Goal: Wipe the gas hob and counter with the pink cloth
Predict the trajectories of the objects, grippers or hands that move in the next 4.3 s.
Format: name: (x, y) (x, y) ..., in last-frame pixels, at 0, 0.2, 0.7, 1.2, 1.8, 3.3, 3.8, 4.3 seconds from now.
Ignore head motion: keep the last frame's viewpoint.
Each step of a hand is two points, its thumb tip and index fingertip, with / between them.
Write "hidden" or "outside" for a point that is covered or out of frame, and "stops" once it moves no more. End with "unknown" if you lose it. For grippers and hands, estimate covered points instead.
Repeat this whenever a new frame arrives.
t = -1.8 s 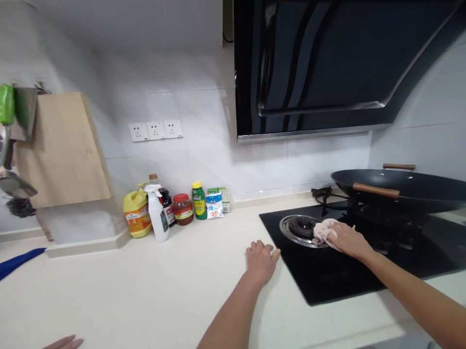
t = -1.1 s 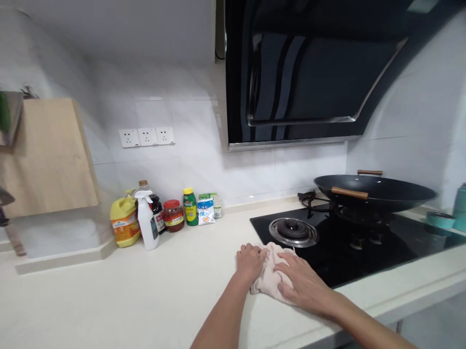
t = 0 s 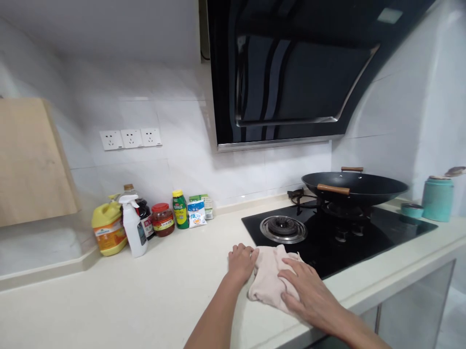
pink cloth: (275, 277) (283, 276) (321, 258) (264, 273) (251, 248) (248, 244) (217, 259) (176, 280)
left hand: (257, 250)/(254, 254) (257, 250)/(254, 254) (259, 250)/(256, 255) (255, 247)/(253, 252) (249, 244)/(246, 241) (266, 242)/(258, 231) unknown
right hand: (287, 294)/(280, 279) (296, 291)/(290, 275) (326, 271)/(325, 261) (274, 287)/(267, 273) (249, 250)/(246, 240) (265, 222)/(265, 230) stops

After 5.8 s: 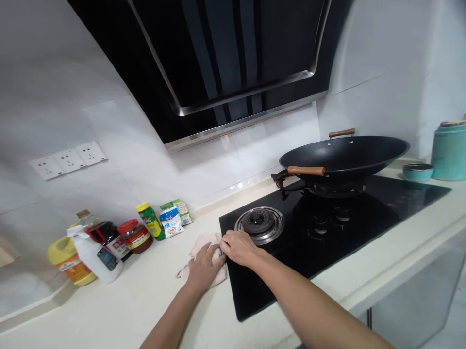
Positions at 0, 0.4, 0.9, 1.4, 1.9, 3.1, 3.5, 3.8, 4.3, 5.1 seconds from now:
pink cloth: (205, 260) (199, 261) (187, 266) (187, 267) (210, 278) (209, 279) (209, 279) (209, 279) (204, 274) (203, 273)
left hand: (220, 257)/(218, 247) (210, 258)/(212, 249) (202, 260)/(200, 252) (203, 261)/(201, 252) (228, 278)/(224, 264) (227, 276)/(223, 263) (227, 276)/(223, 263) (226, 274)/(223, 262) (221, 268)/(218, 258) (217, 265)/(214, 257)
right hand: (222, 242)/(225, 247) (224, 242)/(227, 249) (224, 251)/(228, 258) (226, 255)/(228, 260) stops

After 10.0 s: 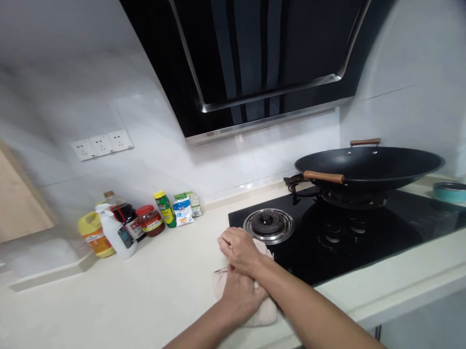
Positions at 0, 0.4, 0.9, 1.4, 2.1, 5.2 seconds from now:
pink cloth: (249, 287) (248, 290) (247, 269) (295, 224) (261, 209) (200, 290)
left hand: (265, 277)/(261, 254) (254, 280)/(255, 257) (222, 259)/(225, 253) (231, 280)/(238, 271) (244, 288)/(243, 269) (224, 273)/(227, 255)
right hand: (222, 240)/(224, 250) (228, 243)/(230, 246) (248, 285)/(247, 272) (291, 225)/(292, 222) (257, 208)/(258, 206) (204, 301)/(195, 279)

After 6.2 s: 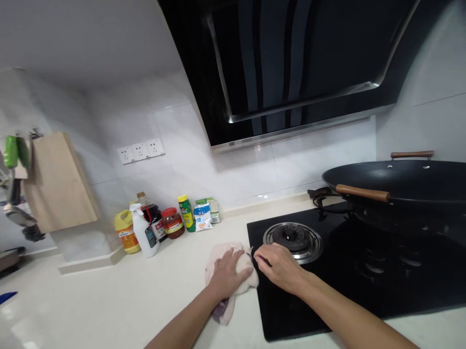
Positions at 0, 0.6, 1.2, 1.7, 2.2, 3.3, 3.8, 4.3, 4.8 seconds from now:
pink cloth: (229, 279) (222, 255) (178, 321) (227, 295) outside outside outside outside outside
left hand: (249, 270)/(242, 252) (236, 244)/(227, 237) (200, 301)/(191, 284) (250, 285)/(238, 267) (146, 343)/(142, 319) outside outside outside outside
right hand: (258, 257)/(257, 263) (264, 253)/(266, 260) (266, 259)/(265, 266) (338, 316)/(329, 305) outside/(364, 324) outside/(374, 335) outside/(372, 334) outside/(372, 335) outside

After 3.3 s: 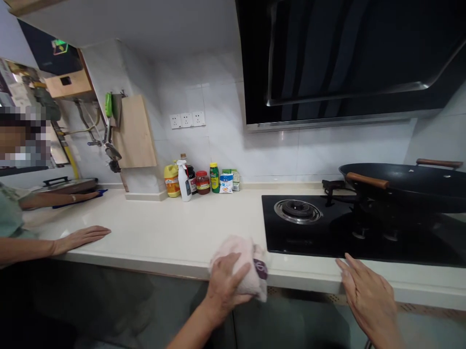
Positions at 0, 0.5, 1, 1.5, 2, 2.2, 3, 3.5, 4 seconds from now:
pink cloth: (242, 267) (177, 259) (272, 266) (298, 267) (258, 261) (256, 261) (379, 262) (260, 264) (334, 253)
left hand: (249, 291)/(248, 267) (175, 279)/(170, 253) (277, 300)/(269, 260) (301, 301)/(302, 266) (242, 238)/(242, 237) (234, 236)/(234, 232) (237, 243)/(238, 238) stops
right hand: (344, 276)/(339, 261) (342, 273)/(337, 259) (341, 272)/(337, 260) (303, 291)/(306, 266) (250, 285)/(251, 260) (268, 290)/(262, 267) (394, 251)/(397, 246) (266, 257)/(264, 244) (347, 241)/(346, 236)

